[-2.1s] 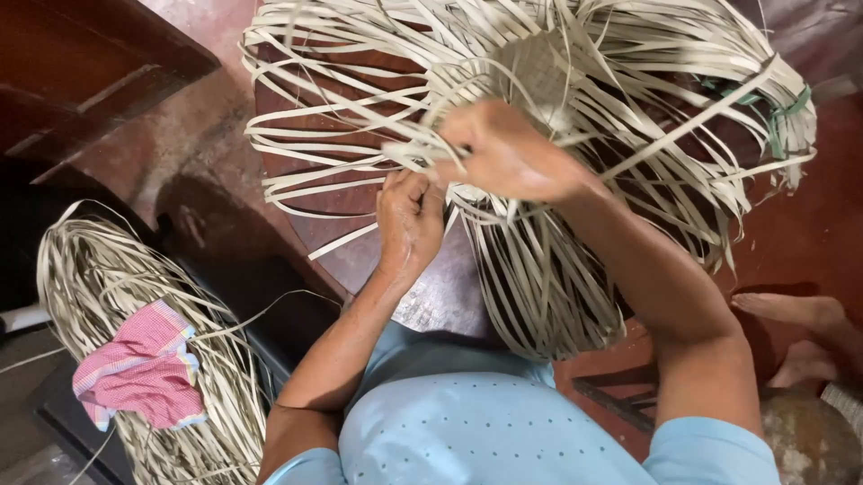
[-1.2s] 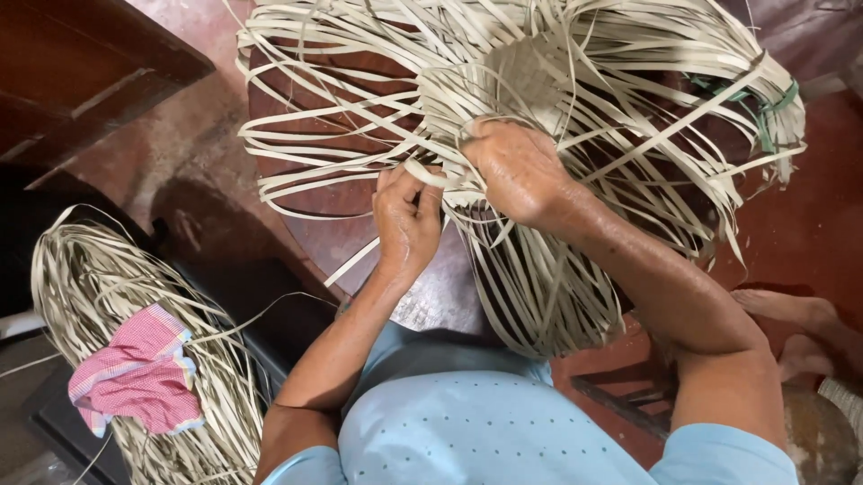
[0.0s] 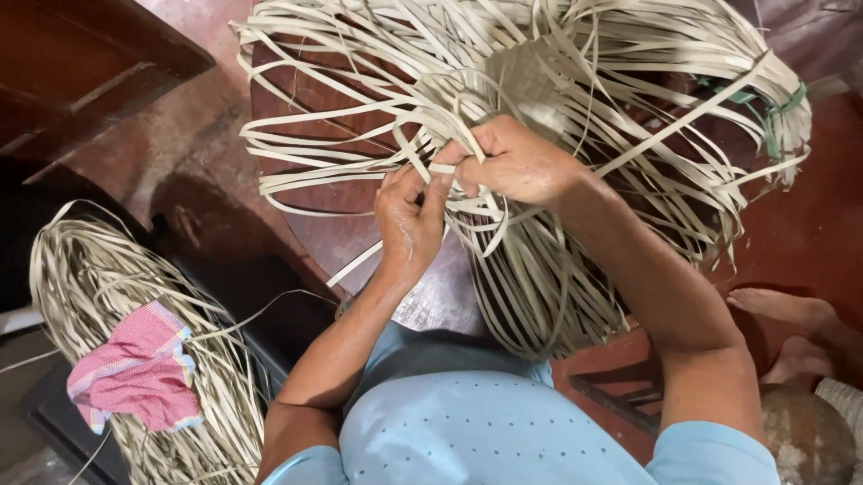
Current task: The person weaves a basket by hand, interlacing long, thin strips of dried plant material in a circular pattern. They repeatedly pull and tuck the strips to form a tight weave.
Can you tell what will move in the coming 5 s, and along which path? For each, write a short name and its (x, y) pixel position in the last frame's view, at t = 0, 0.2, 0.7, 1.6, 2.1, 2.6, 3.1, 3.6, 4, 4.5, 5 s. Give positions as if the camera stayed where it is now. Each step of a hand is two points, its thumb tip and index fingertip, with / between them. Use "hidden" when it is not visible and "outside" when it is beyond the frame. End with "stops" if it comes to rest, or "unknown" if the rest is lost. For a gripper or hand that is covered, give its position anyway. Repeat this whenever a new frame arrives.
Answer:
left hand: (446, 175)/(440, 194) (444, 173)/(428, 209) (446, 174)/(434, 200) (337, 98)/(270, 59) (402, 191)/(403, 187) (393, 185)/(394, 153) (423, 199)/(439, 175) (419, 194)/(426, 160) (427, 215)/(428, 182) (81, 199)/outside (419, 191)/(412, 179)
right hand: (463, 172)/(439, 177) (495, 136)/(519, 139) (454, 245)/(461, 246) (472, 217)/(490, 229) (445, 170)/(451, 170) (435, 159)/(414, 175) (437, 162)/(432, 154) (444, 167)/(434, 152) (447, 164)/(431, 166) (437, 160)/(426, 164) (450, 143)/(430, 141)

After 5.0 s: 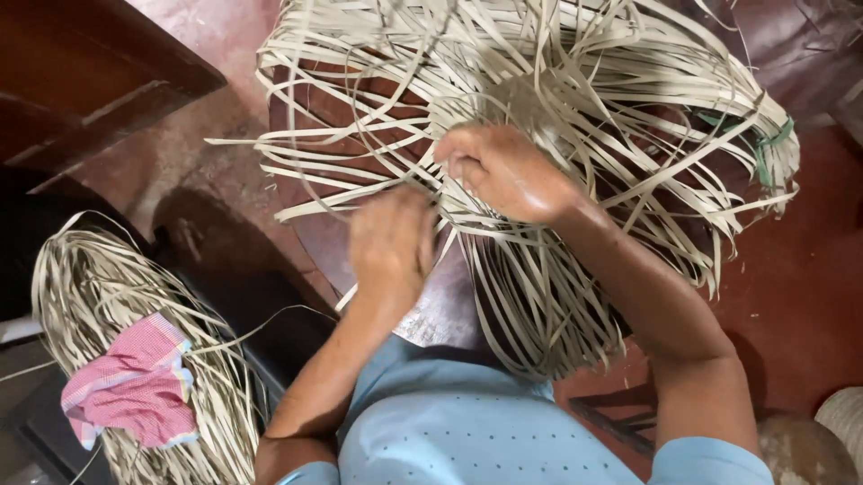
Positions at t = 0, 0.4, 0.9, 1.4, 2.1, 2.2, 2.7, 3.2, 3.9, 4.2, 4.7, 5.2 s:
left hand: (432, 209)/(425, 197) (432, 212)/(434, 214) (442, 222)/(445, 217) (439, 219)/(438, 220) (437, 206)/(437, 223) (439, 207)/(440, 224) (434, 202)/(434, 221) (446, 194)/(436, 219) (440, 195)/(432, 218) (447, 200)/(429, 219) (432, 192)/(426, 209) (440, 201)/(424, 219)
right hand: (461, 163)/(441, 161) (462, 225)/(477, 226) (459, 232)/(465, 238) (457, 193)/(440, 197) (441, 187)/(447, 200) (434, 185)/(421, 180) (466, 222)/(463, 220) (489, 208)/(488, 212) (475, 217)/(480, 226) (467, 181)/(446, 175) (432, 192)/(420, 172) (431, 195)/(433, 190)

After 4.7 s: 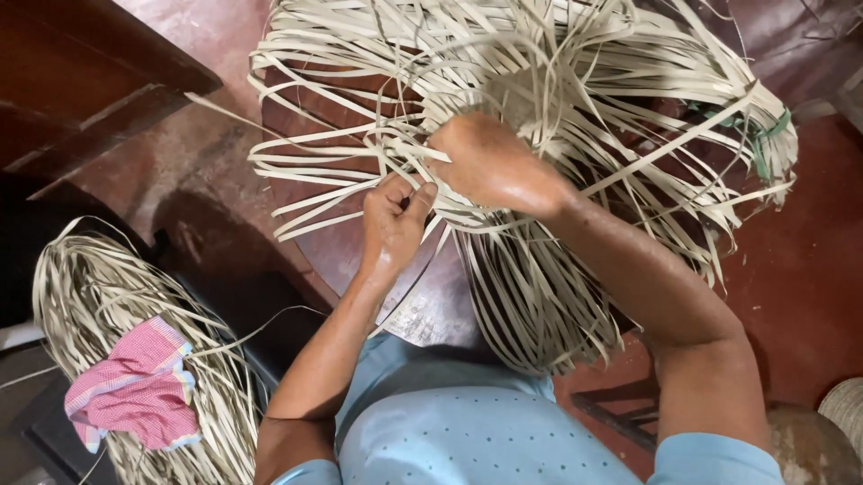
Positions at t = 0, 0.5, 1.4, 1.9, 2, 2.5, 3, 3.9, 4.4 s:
left hand: (427, 193)/(422, 210) (436, 201)/(420, 220) (442, 195)/(437, 211) (440, 194)/(441, 199) (449, 190)/(451, 195) (439, 190)/(438, 205) (443, 192)/(431, 210) (436, 186)/(419, 216) (393, 146)/(399, 139)
right hand: (425, 193)/(414, 174) (425, 196)/(427, 191) (462, 202)/(482, 207) (478, 179)/(480, 171) (484, 193)/(481, 191) (472, 210)/(482, 204) (478, 188)/(469, 202) (439, 232)/(423, 239) (480, 232)/(496, 235)

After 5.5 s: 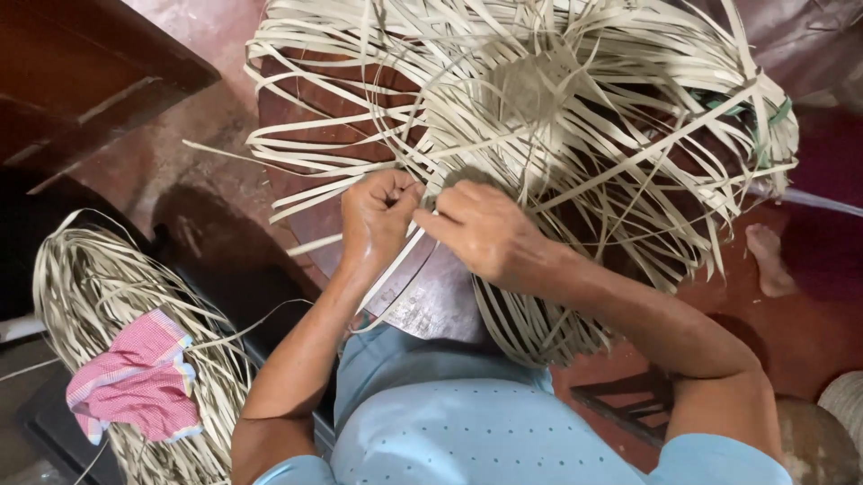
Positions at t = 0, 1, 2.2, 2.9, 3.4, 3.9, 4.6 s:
left hand: (420, 188)/(418, 192) (429, 202)/(429, 195) (442, 200)/(422, 206) (191, 307)/(207, 273) (439, 207)/(435, 203) (436, 190)/(431, 206) (446, 169)/(415, 208)
right hand: (433, 229)/(417, 217) (453, 195)/(448, 189) (546, 279)/(558, 296) (490, 263)/(517, 284) (754, 193)/outside (491, 194)/(497, 195) (727, 180)/(708, 178)

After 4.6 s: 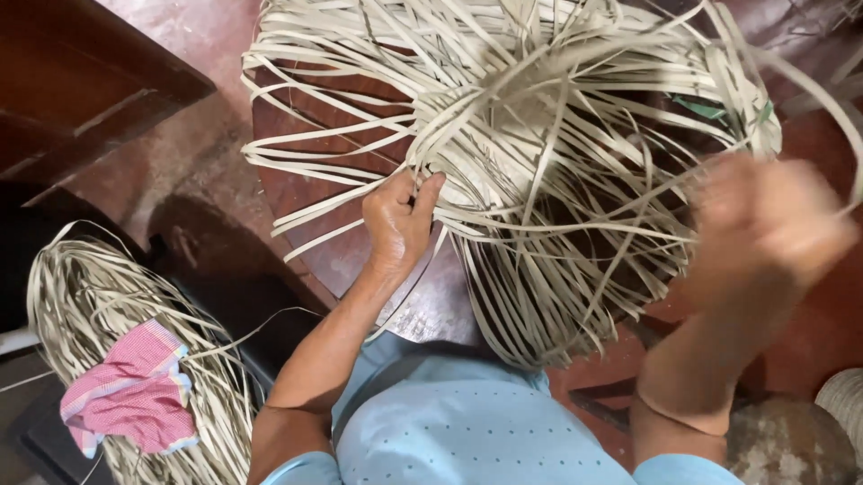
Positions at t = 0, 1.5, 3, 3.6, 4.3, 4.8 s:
partly woven straw basket: (496, 129) (474, 130) (483, 129) (487, 132) (509, 141) (502, 142)
left hand: (437, 177)/(408, 215) (402, 203)/(395, 184) (426, 181)/(403, 187) (412, 165)/(394, 193) (439, 169)/(425, 179) (348, 118)/(339, 126)
right hand: (708, 182)/(690, 181) (444, 216)/(466, 212) (429, 170)/(409, 177) (477, 137)/(489, 82) (451, 182)/(434, 162) (441, 183)/(434, 173)

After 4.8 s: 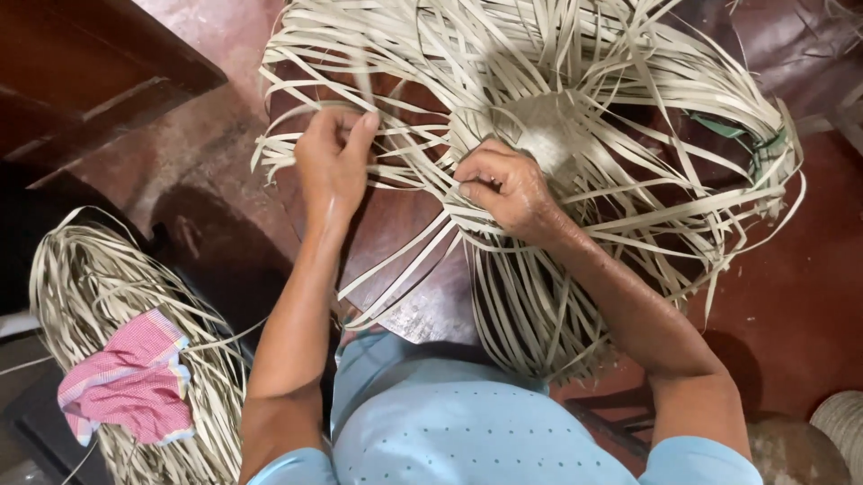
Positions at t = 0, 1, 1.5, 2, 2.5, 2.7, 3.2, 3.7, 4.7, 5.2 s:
left hand: (368, 119)/(358, 126) (176, 235)/(136, 289) (432, 217)/(426, 217) (440, 216)/(437, 216) (440, 215)/(440, 211) (435, 208)/(441, 203) (448, 215)/(441, 229) (442, 206)/(450, 220) (449, 204)/(449, 199) (451, 207)/(450, 207)
right hand: (456, 188)/(450, 178) (456, 185)/(452, 188) (479, 195)/(470, 194) (474, 224)/(473, 227) (441, 196)/(432, 201) (439, 191)/(439, 199) (436, 187)/(433, 199) (459, 219)/(456, 225) (463, 208)/(474, 203) (474, 203)/(470, 223)

